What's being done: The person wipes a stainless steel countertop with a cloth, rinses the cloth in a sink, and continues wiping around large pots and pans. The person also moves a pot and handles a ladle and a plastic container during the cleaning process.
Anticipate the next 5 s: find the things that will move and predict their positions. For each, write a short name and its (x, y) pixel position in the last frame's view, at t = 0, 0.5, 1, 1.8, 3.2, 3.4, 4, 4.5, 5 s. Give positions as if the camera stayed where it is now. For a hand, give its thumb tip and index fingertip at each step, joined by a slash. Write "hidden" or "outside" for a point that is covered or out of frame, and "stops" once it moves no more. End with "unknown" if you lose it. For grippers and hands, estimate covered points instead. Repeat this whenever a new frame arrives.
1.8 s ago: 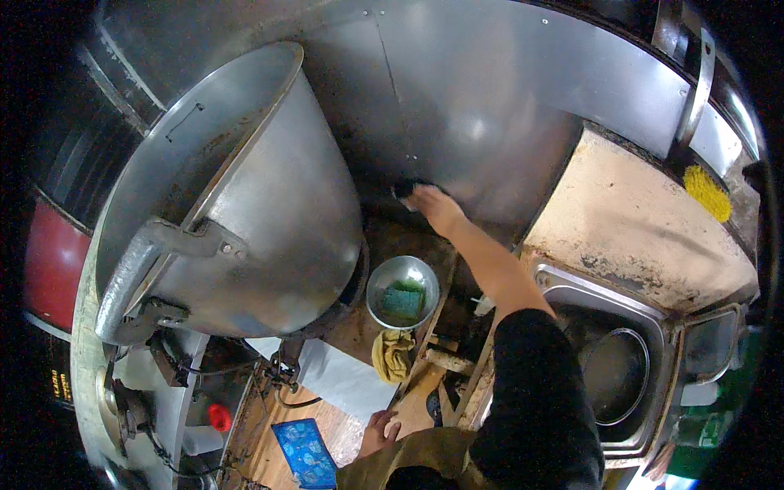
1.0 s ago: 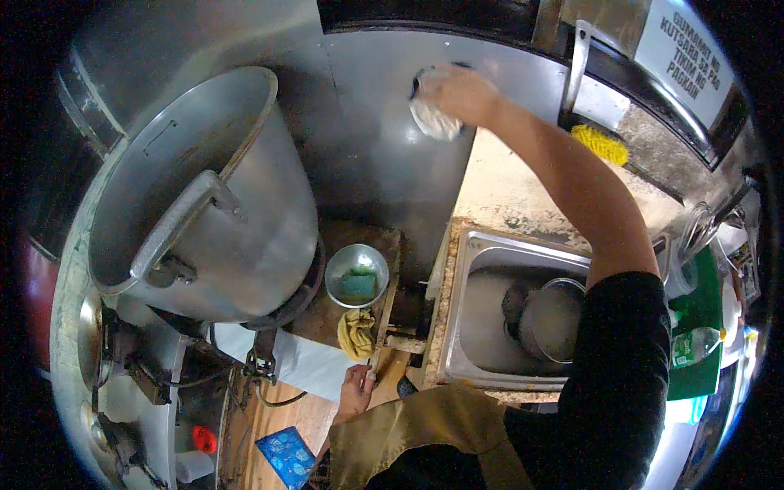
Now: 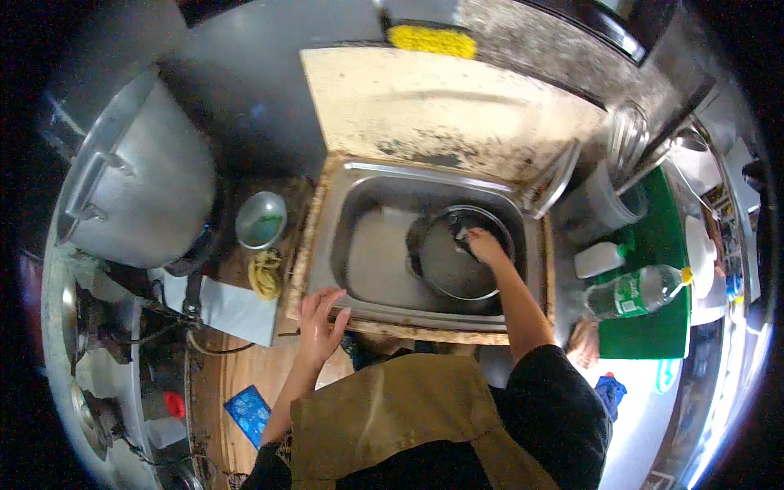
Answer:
dark blue and white cloth: (463, 234) (453, 250) (459, 253) (426, 195) outside outside outside outside (155, 488)
left hand: (345, 310)/(342, 292) (455, 258)/(446, 236) (454, 245)/(444, 239) (449, 231)/(441, 218) outside outside outside outside outside
right hand: (458, 235)/(462, 234) (460, 251)/(455, 240) (460, 232)/(471, 243) (416, 190)/(415, 178) (281, 310)/(277, 305) (236, 361)/(234, 358) (183, 468)/(177, 468) outside (145, 482)/outside

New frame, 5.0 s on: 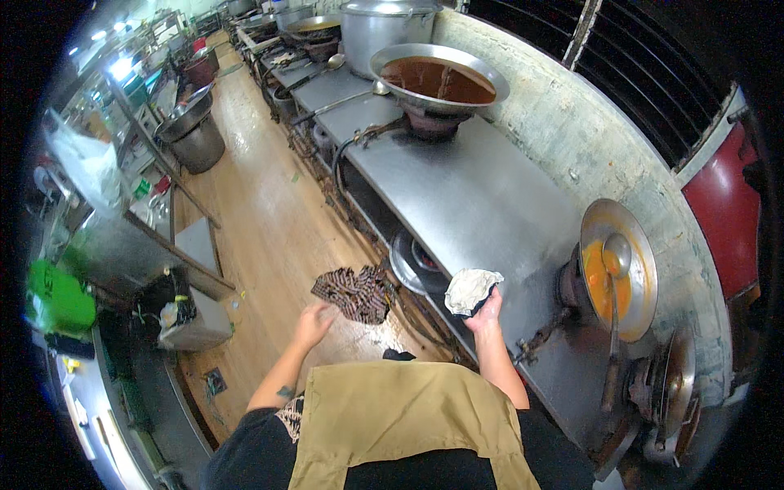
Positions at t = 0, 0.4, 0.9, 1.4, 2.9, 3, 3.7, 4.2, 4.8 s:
dark blue and white cloth: (472, 292) (466, 194) (450, 151) hidden (453, 185) (454, 185) hidden hidden (502, 242)
wok of brown broth: (439, 78) (439, 78) (439, 78) (438, 82) (451, 106) (452, 106) (487, 124) (498, 138) (495, 130)
cast iron gas burner with hose: (431, 122) (431, 122) (431, 122) (407, 130) (418, 168) (419, 168) (452, 189) (470, 207) (474, 176)
left hand: (333, 319)/(327, 307) (289, 325)/(285, 328) (304, 223)/(300, 224) (333, 174)/(330, 166) (332, 188)/(331, 183) (333, 190)/(333, 185) (363, 219)/(363, 213) (384, 238)/(384, 231) (373, 243)/(368, 226)
right hand: (492, 279)/(473, 267) (482, 192)/(472, 180) (471, 148)/(462, 143) (461, 134)/(454, 129) (470, 165)/(465, 161) (473, 167)/(468, 162) (513, 186)/(507, 178) (531, 201)/(523, 194) (514, 233)/(502, 226)

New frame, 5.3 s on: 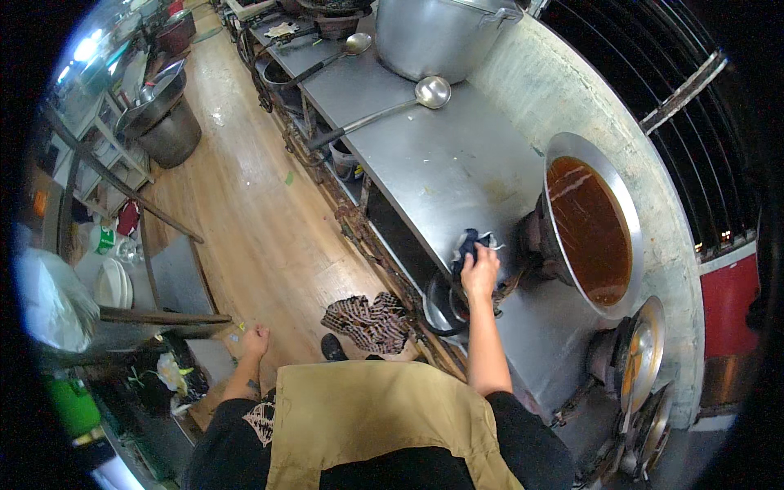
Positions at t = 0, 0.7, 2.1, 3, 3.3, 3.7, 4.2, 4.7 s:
dark blue and white cloth: (472, 249) (382, 171) (366, 117) (493, 241) (492, 225) (414, 141) (513, 205) (427, 134)
long steel ladle with black grip: (382, 115) (382, 115) (320, 79) (324, 65) stops
left hand: (269, 329)/(261, 326) (306, 162)/(299, 153) (244, 135)/(237, 138) (288, 125)/(279, 132) (289, 100)/(278, 107) (282, 108)/(270, 105) (286, 101)/(280, 106) (294, 100)/(283, 107)
right hand: (470, 257)/(479, 247) (364, 179)/(381, 163) (360, 117)/(368, 113) (484, 234)/(501, 241) (479, 217)/(496, 221) (419, 144)/(422, 141) (504, 198)/(519, 198) (436, 138)/(436, 133)

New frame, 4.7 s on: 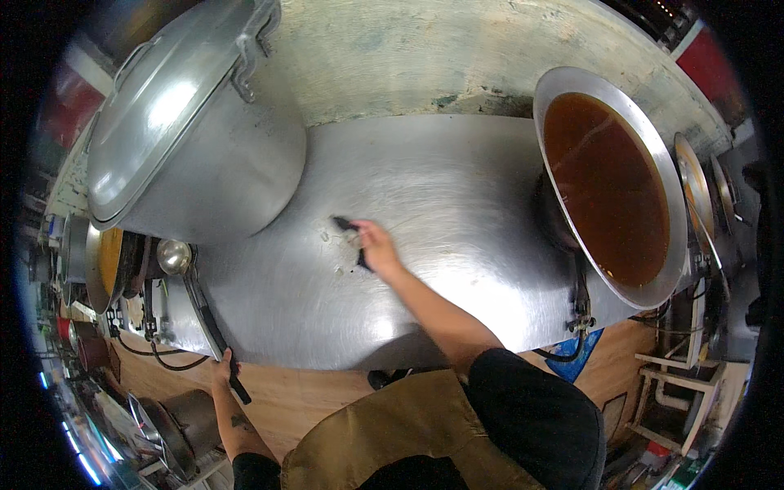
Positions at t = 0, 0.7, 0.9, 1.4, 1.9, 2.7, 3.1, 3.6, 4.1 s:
dark blue and white cloth: (354, 240) (457, 225) (462, 227) (472, 268) (372, 286) (423, 295) (484, 223) (395, 197) (398, 128)
left hand: (228, 346)/(232, 360) (228, 346)/(230, 358) (229, 346)/(231, 358) (228, 345)/(228, 355) (230, 345)/(228, 355) (230, 347)/(215, 353) (355, 370)/(308, 336) (359, 376)/(309, 339) (362, 378)/(312, 342)
right hand: (365, 233)/(358, 225) (459, 222)/(462, 205) (465, 217)/(463, 202) (478, 280)/(479, 259) (389, 305)/(377, 284) (435, 312)/(432, 290) (483, 234)/(494, 213) (411, 206)/(402, 183) (403, 136)/(400, 116)

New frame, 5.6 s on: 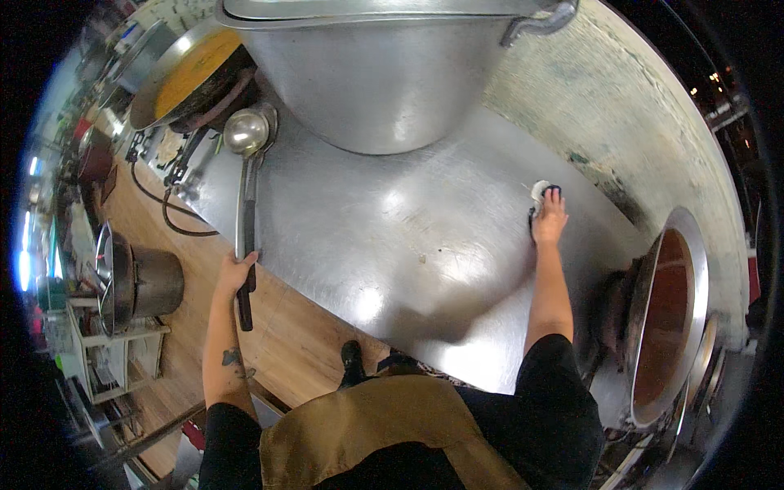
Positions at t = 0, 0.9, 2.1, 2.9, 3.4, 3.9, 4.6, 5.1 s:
dark blue and white cloth: (543, 200) (417, 310) outside outside outside outside outside outside
long steel ladle with black grip: (243, 208) (199, 319) outside outside outside outside outside outside
steel serving spoon with long black handle: (251, 214) (208, 327) outside outside outside outside outside outside
left hand: (255, 254)/(249, 257) (216, 387)/(212, 386) outside outside outside outside outside outside
right hand: (538, 207)/(542, 188) (408, 313)/(414, 304) outside outside outside outside outside outside

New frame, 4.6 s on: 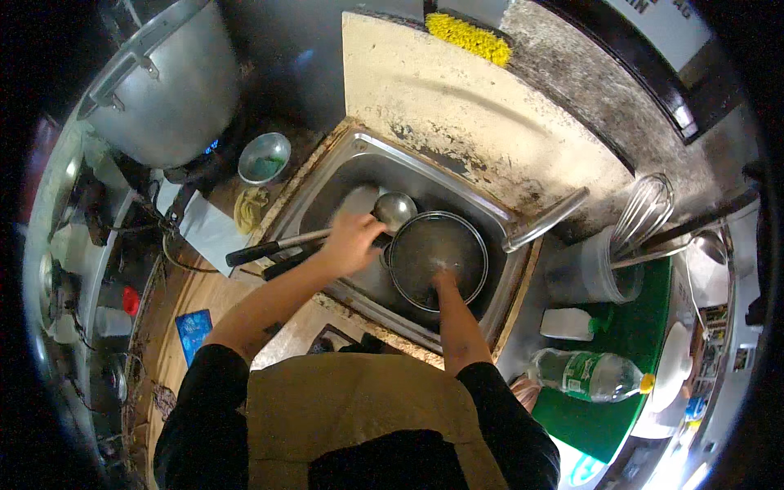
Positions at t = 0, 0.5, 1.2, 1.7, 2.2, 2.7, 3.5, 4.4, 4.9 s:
dark blue and white cloth: (438, 307) (440, 260) (434, 273) (429, 249) (450, 241) (449, 261) (398, 187) (248, 481) outside
left hand: (377, 253)/(383, 227) (441, 250)/(430, 242) (449, 255)/(439, 254) (448, 249)/(453, 250) (452, 272)/(448, 265) (455, 279)/(455, 265) (395, 231)/(362, 197) (254, 481)/(252, 488) outside
right hand: (429, 267)/(437, 255) (443, 254)/(455, 244) (442, 241)/(449, 251) (430, 235)/(437, 241) (449, 234)/(452, 234) (440, 247)/(444, 245) (428, 146)/(405, 149) (165, 226)/(162, 218) (136, 344)/(135, 342)

